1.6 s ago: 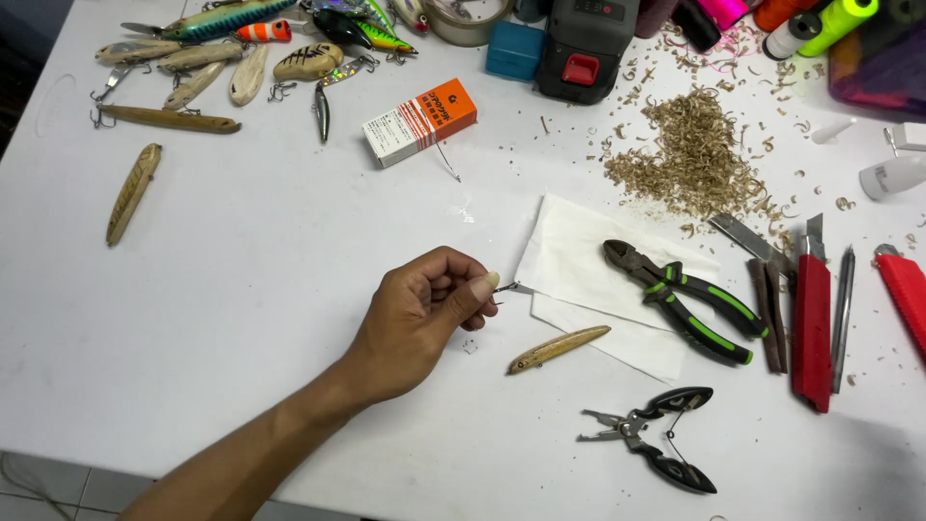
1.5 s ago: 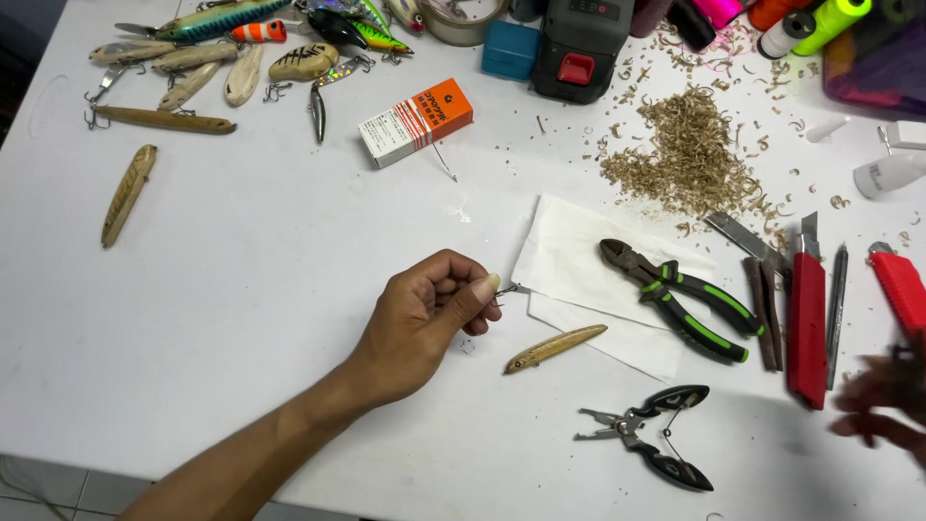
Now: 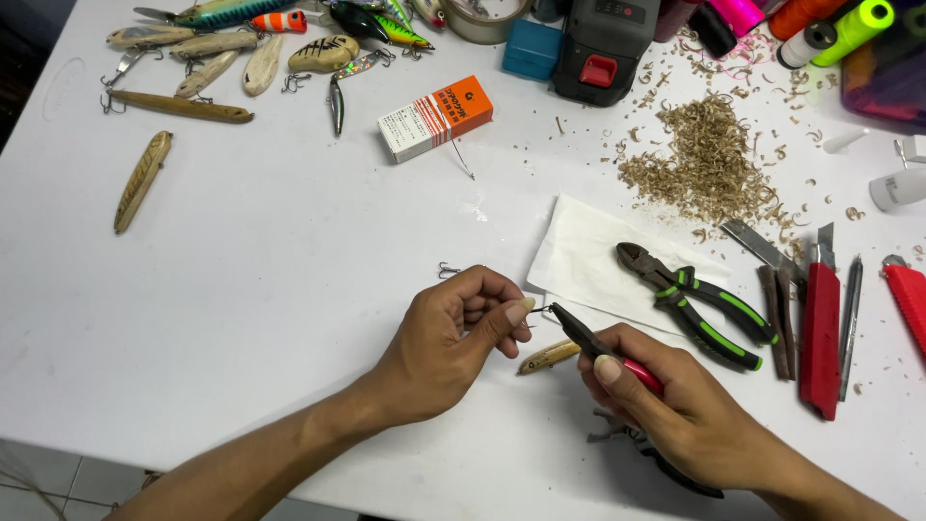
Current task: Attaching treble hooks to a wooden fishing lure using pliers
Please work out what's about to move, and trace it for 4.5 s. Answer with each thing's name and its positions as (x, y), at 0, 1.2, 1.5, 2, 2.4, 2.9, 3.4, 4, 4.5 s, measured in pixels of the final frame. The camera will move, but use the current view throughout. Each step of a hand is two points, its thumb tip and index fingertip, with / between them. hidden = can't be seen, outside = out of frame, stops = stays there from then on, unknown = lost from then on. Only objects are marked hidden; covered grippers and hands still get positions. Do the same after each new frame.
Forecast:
left hand: (523, 305)/(526, 314) (533, 321)/(536, 314) stops
right hand: (602, 364)/(583, 384) (598, 366)/(589, 350) (603, 368)/(583, 398) (600, 369)/(577, 358) (600, 368)/(585, 353) (602, 370)/(582, 399) (597, 371)/(569, 363) (595, 358)/(609, 339) (603, 368)/(583, 401)

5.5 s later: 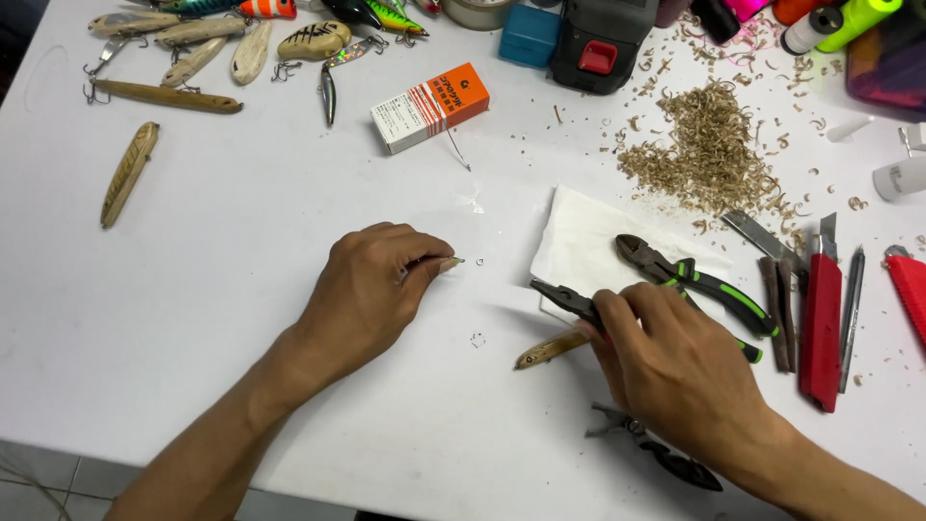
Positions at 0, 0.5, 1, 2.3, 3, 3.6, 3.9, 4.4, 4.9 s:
red-handled long-nose pliers: (582, 305) (529, 295) (609, 326) (892, 377) stops
black split-ring pliers: (634, 427) (634, 427) (634, 427) (634, 427) (649, 426) (739, 399) (714, 391) (722, 379) (724, 381)
metal treble hook: (460, 255) (430, 236) hidden (433, 237) stops
left hand: (448, 262)/(450, 261) (419, 237)/(427, 231) (444, 256)/(453, 227) (452, 273)/(518, 259) (473, 287)/(519, 268) (443, 288)/(521, 271) (450, 285)/(523, 273) (503, 291)/(484, 301) (487, 287)/(484, 308)
right hand: (582, 329)/(610, 318) (583, 305)/(566, 292) (614, 358)/(621, 307) (864, 391)/(896, 366) (652, 482)/(669, 399) (793, 441)/(710, 386) (765, 438)/(695, 382) (780, 417)/(688, 374) (790, 421)/(690, 379)

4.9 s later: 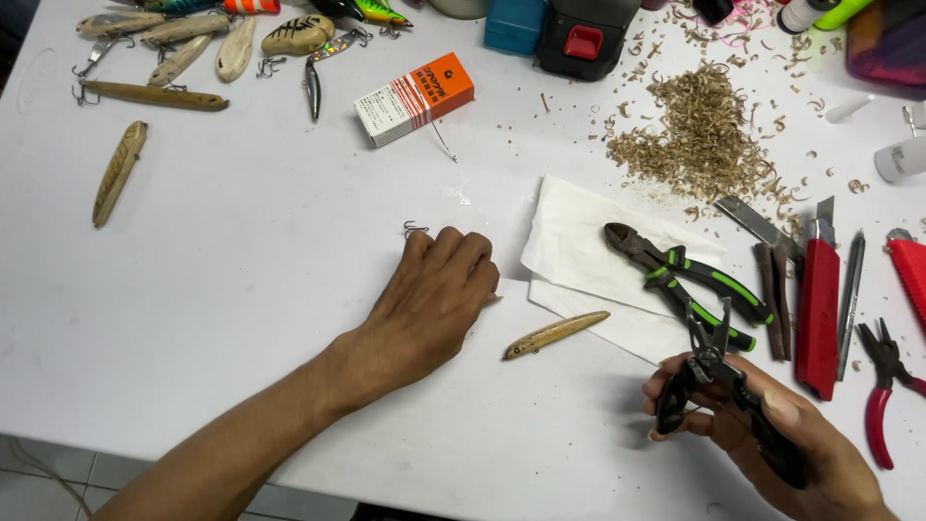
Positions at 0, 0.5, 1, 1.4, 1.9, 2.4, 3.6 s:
black split-ring pliers: (708, 366) (697, 368) (604, 396) (569, 384) (563, 379) (558, 376) (571, 365)
small metal split ring: hidden hidden hidden hidden hidden (534, 312) (552, 305)
left hand: (472, 277)/(468, 298) (457, 284)/(478, 314) (528, 307)/(513, 281) (525, 316)/(515, 287) (523, 318)/(511, 285) (523, 314)/(509, 286) (537, 352)/(546, 292)
right hand: (771, 406)/(675, 365) (756, 398)/(656, 372) (629, 401)/(566, 420) (595, 381)/(534, 416) (588, 376)/(538, 417) (582, 371)/(532, 416) (597, 373)/(548, 400)

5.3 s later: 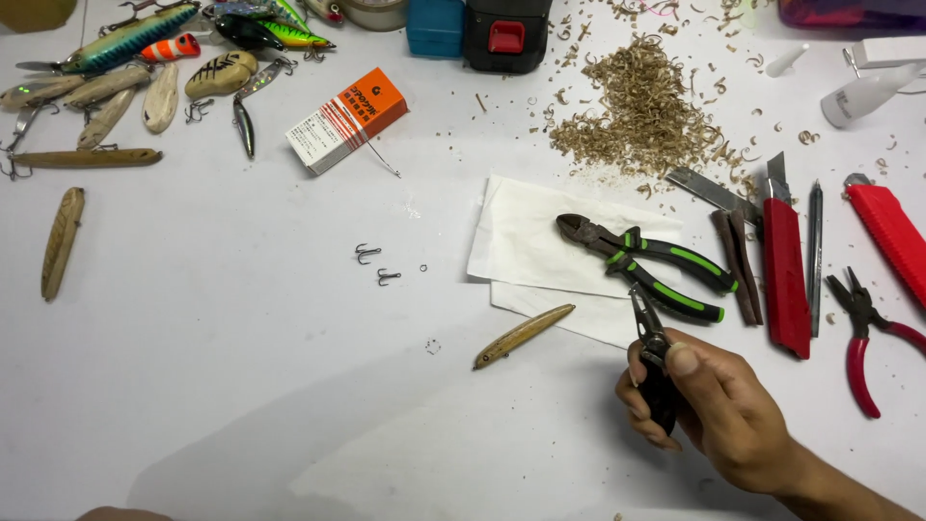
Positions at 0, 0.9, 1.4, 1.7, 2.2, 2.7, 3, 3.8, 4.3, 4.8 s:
black split-ring pliers: (654, 347) (668, 368) (668, 365) (667, 364) (662, 358) (658, 350) stops
slim wooden lure: (524, 334) (546, 316) (572, 348) (572, 348) (571, 348) (566, 341) (567, 343) (579, 342) (580, 334) (573, 337)
small metal split ring: (632, 291) (624, 314) (618, 318) (616, 319) (609, 313) (606, 305) stops
right hand: (678, 350)/(640, 387) (664, 371)/(639, 392) (661, 378)/(633, 386) (657, 379)/(631, 384) (650, 376)/(631, 385) (650, 366)/(631, 393) (648, 366)/(628, 368) (640, 369)/(629, 348) (643, 368)/(636, 354) (646, 372)/(638, 367)

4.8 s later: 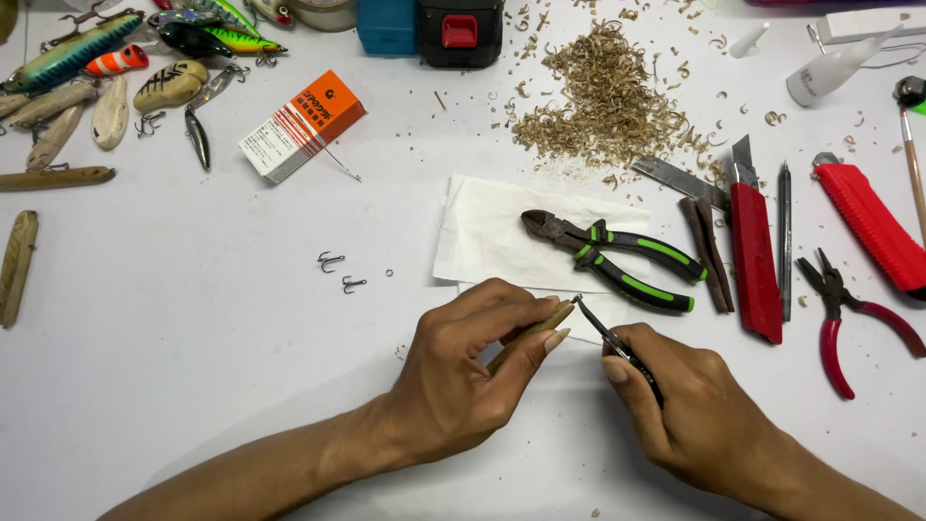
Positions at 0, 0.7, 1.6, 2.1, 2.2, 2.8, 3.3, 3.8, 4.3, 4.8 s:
red-handled long-nose pliers: (835, 297) (835, 297) (835, 297) (835, 297) (835, 297) (835, 297) (835, 297) (834, 297) (844, 299) (850, 322)
black split-ring pliers: (615, 343) (618, 347) (615, 349) (619, 348) (624, 345) (633, 356) (561, 368) (548, 369) stops
slim wooden lure: (532, 337) (528, 338) (530, 343) (547, 337) (535, 361) (536, 335) (504, 293) (460, 293) (466, 292) (498, 294)
small metal split ring: (579, 298) (581, 300) (582, 301) (585, 308) (586, 307) (594, 310) (557, 277) (542, 293) (538, 288) (531, 267)
left hand: (555, 335)/(564, 303) (554, 334)/(561, 302) (556, 336)/(561, 305) (564, 345)/(570, 322) (564, 347)/(572, 322) (559, 339)/(569, 309) (520, 303)/(530, 269) (512, 281)/(502, 295) (507, 273)/(498, 281) (506, 307)/(520, 287)
right hand: (617, 365)/(610, 360) (624, 367)/(608, 376) (630, 362)/(613, 391) (629, 372)/(609, 363) (628, 370)/(619, 354) (654, 376)/(614, 376) (550, 387)/(558, 341) (819, 321)/(857, 295) (831, 340)/(878, 299) (838, 349)/(806, 329)

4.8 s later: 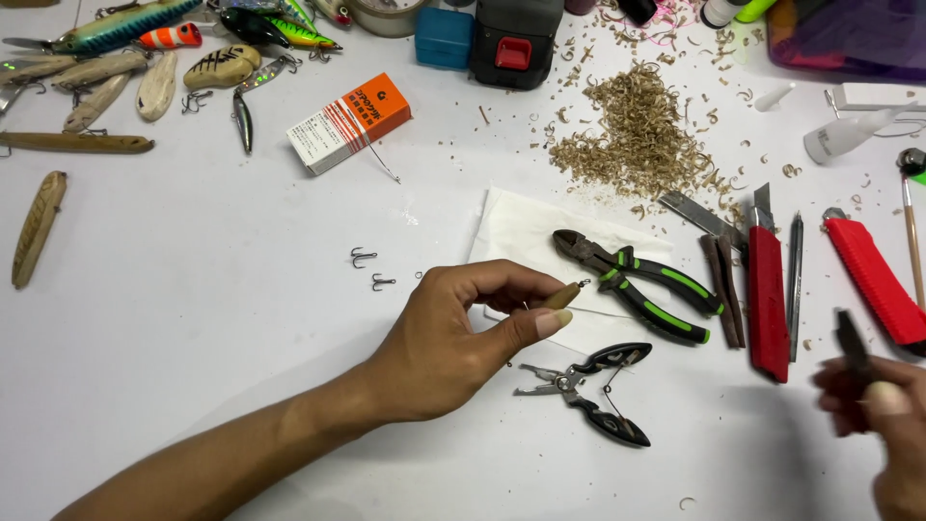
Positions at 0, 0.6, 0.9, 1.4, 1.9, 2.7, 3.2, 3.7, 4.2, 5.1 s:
red-handled long-nose pliers: (861, 365) (629, 343) (627, 338) (624, 329) (657, 351) (632, 363) (631, 362) (631, 367) (634, 369) (434, 437)
slim wooden lure: (550, 304) (554, 319) (555, 321) (535, 357) (511, 296) (512, 309) (516, 309) (515, 311) (486, 298) (264, 235)
small metal split ring: (586, 281) (589, 294) (589, 293) (583, 296) (595, 313) (595, 314) (594, 314) (596, 315) (573, 298) (332, 233)
left hand: (561, 316)/(569, 299) (566, 332)/(577, 297) (567, 335)/(579, 299) (566, 336)/(572, 312) (559, 302)/(566, 299) (573, 313)/(567, 315) (567, 310)/(564, 312) (565, 310)/(566, 315) (543, 300)/(541, 299) (289, 214)/(295, 224)
right hand: (845, 390)/(812, 368) (637, 375)/(598, 376) (632, 366)/(602, 378) (624, 347)/(629, 326) (654, 377)/(620, 357) (640, 386)/(606, 403) (638, 386)/(611, 402) (646, 386)/(622, 426) (659, 401)/(607, 364) (404, 303)/(390, 278)

